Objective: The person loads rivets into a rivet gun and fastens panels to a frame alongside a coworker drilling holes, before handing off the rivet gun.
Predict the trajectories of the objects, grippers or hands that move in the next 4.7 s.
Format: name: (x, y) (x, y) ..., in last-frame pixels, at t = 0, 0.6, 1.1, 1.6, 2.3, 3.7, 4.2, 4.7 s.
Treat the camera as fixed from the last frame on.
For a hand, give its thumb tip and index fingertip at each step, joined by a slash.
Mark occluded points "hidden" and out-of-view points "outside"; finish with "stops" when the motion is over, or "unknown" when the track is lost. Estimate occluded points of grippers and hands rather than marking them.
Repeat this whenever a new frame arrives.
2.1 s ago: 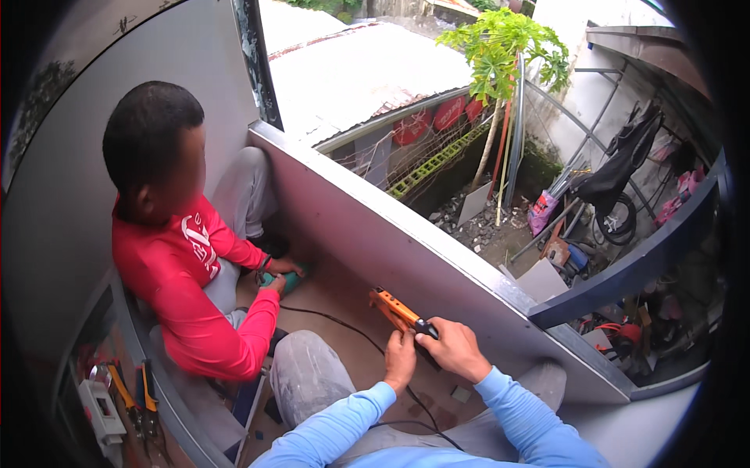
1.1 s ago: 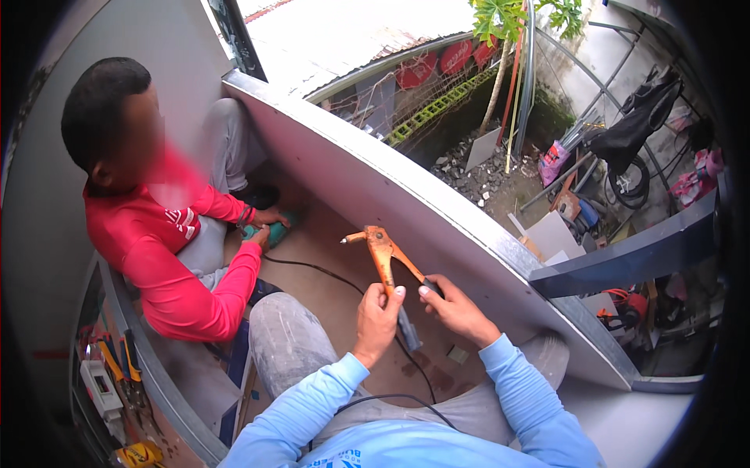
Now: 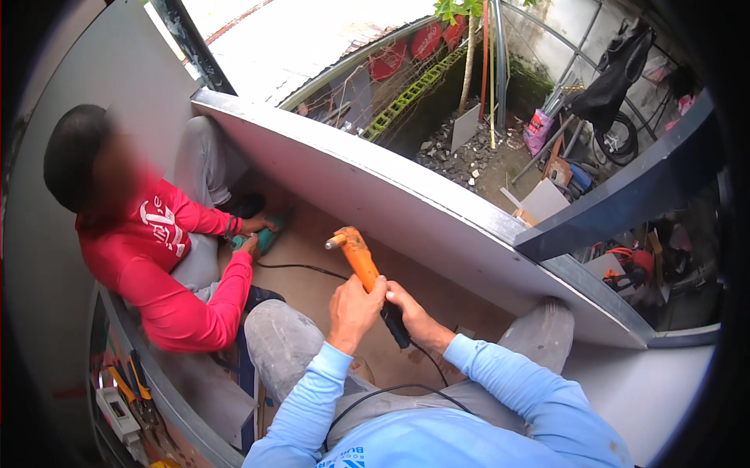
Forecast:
orange hand rivet gun: (366, 269) (371, 276) (379, 276) (361, 284) (369, 276) (382, 260) (382, 258) (378, 279)
left hand: (383, 275)/(371, 284) (389, 290)/(371, 302) (382, 286)/(370, 298) (368, 264)/(368, 282) (375, 277)/(360, 289) (387, 281)/(372, 288) (383, 279)/(369, 283) (388, 284)/(369, 289)
right hand: (388, 291)/(375, 288) (394, 268)/(383, 294) (387, 275)/(368, 285) (364, 301)/(353, 307) (383, 277)/(381, 292) (375, 286)/(377, 284) (377, 276)/(373, 281) (397, 241)/(396, 238)

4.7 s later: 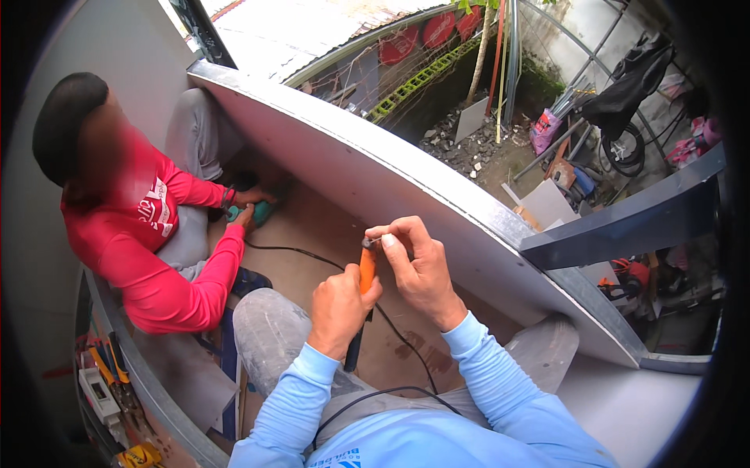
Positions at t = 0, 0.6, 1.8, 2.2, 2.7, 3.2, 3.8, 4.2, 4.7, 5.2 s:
orange hand rivet gun: (367, 271) (376, 275) (391, 283) (378, 261) (376, 241) (332, 235) (271, 173) (265, 166) (273, 165) (262, 167)
small silver blind rivet: (375, 240) (378, 249) hidden (352, 223) (336, 207) hidden hidden hidden hidden hidden
left hand: (377, 277)/(356, 281) (383, 285)/(363, 287) (395, 293)/(373, 298) (381, 270)/(363, 286) (362, 246)/(356, 248) (324, 215)/(338, 233) (259, 162)/(268, 173) (256, 157)/(267, 164) stops
right hand: (390, 234)/(389, 230) (387, 242)/(387, 238) (401, 249)/(391, 242) (398, 260)/(383, 289) (372, 291)/(363, 256) (347, 313)/(371, 238) (296, 219)/(306, 169) (288, 206)/(295, 159) (290, 213)/(308, 167) (286, 207)/(298, 174)

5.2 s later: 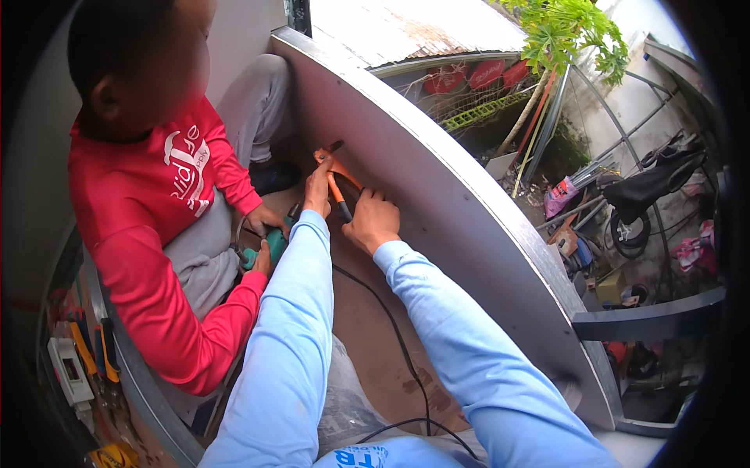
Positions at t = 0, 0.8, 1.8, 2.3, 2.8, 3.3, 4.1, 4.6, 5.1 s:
orange hand rivet gun: (336, 171) (328, 177) (345, 176) (349, 178) (332, 170) (344, 174) (365, 205) (440, 313) (452, 325)
left hand: (332, 155)/(338, 166) (326, 163)/(346, 178) (315, 161)/(351, 175) (331, 149)/(349, 155) (328, 172)/(325, 202) (333, 159)/(358, 186) (361, 188)/(376, 201) (428, 305)/(436, 320) (450, 346)/(450, 345)
right hand: (353, 222)/(376, 193) (356, 211)/(366, 194) (362, 231)/(392, 193) (366, 223)/(380, 200) (377, 188)/(385, 195) (356, 226)/(385, 196) (389, 254)/(401, 239) (481, 343)/(485, 335) (520, 360)/(519, 347)

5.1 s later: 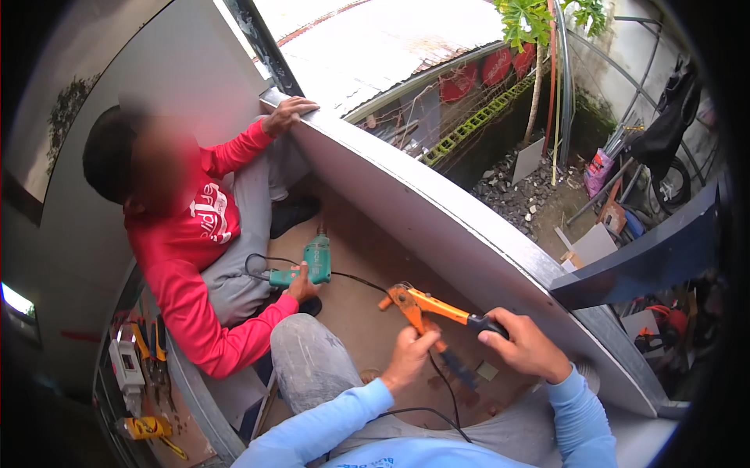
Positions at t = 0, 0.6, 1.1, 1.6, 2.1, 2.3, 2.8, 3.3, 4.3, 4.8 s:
orange hand rivet gun: (420, 307) (438, 311) (416, 316) (420, 314) (417, 316) (426, 320) (436, 323) (426, 316) (483, 331) (460, 308)
small silver blind rivet: hidden hidden (430, 333) (432, 329) (455, 312) (461, 294) (453, 276) hidden hidden (431, 348)
left hand: (431, 330)/(434, 329) (446, 332)/(441, 331) (422, 311)/(442, 315) (423, 308)/(444, 309) (420, 311)/(425, 319) (430, 318)/(432, 328) (441, 326)/(443, 341) (421, 315)/(427, 345) (440, 329)/(450, 333) (445, 331)/(427, 340)
right hand: (485, 334)/(489, 322) (451, 327)/(448, 326) (438, 343)/(445, 327) (439, 332)/(442, 327) (460, 314)/(451, 304) (462, 298)/(452, 288) (459, 278)/(455, 263) (452, 317)/(440, 317) (488, 310)/(484, 319) (471, 302)/(463, 306)

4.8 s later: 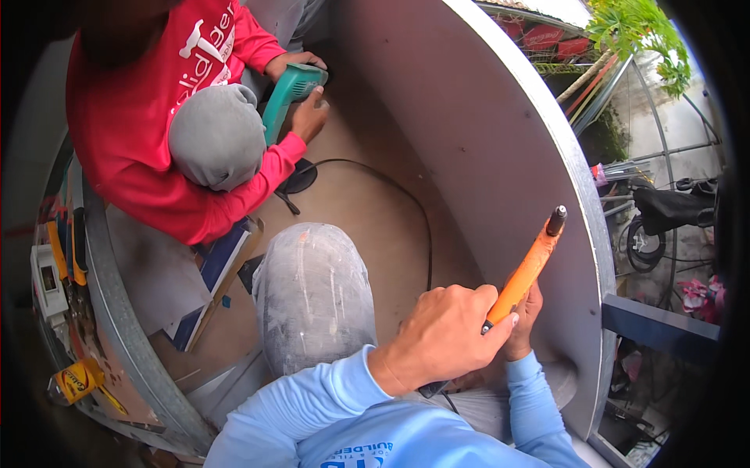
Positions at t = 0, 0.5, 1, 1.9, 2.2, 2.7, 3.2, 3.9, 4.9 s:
orange hand rivet gun: (519, 284) (491, 252) (489, 257) (446, 253) (451, 267) (460, 275) (457, 277) (447, 239) (445, 195)
small silver blind rivet: (485, 329) hidden hidden hidden (505, 238) (509, 249) (466, 226) (409, 199) hidden
left hand: (511, 315)/(481, 315) (484, 291)/(461, 283) (488, 266)/(462, 256) (460, 263)/(429, 275) (463, 278)/(432, 282) (464, 290)/(437, 289) (466, 290)/(439, 288) (464, 258)/(440, 254) (449, 169)/(446, 171)
right hand: (521, 277)/(506, 275) (500, 264)/(465, 262) (489, 291)/(456, 277) (485, 277)/(475, 271) (524, 250)/(514, 238) (525, 244)/(512, 233) (507, 250)/(507, 240) (469, 254)/(435, 276) (454, 268)/(479, 232)

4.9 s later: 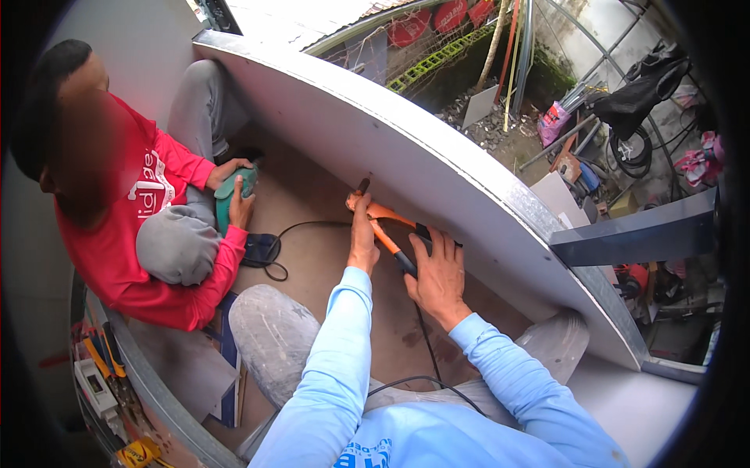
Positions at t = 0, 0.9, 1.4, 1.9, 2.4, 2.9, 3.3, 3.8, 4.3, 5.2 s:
left hand: (369, 193)/(371, 195) (356, 197)/(379, 205) (350, 216)/(377, 231) (358, 206)/(398, 221) (366, 200)/(389, 213) (359, 210)/(365, 240) (350, 205)/(387, 220) (357, 199)/(388, 217) (365, 196)/(381, 210) (375, 209)/(382, 238)
right hand: (411, 274)/(415, 233) (404, 259)/(420, 239) (412, 236)/(420, 235) (416, 232)/(393, 268) (407, 243)/(391, 271) (401, 241)/(403, 242) (409, 231)/(403, 244) (406, 235)/(386, 273) (397, 240)/(397, 261) (408, 236)/(416, 249)

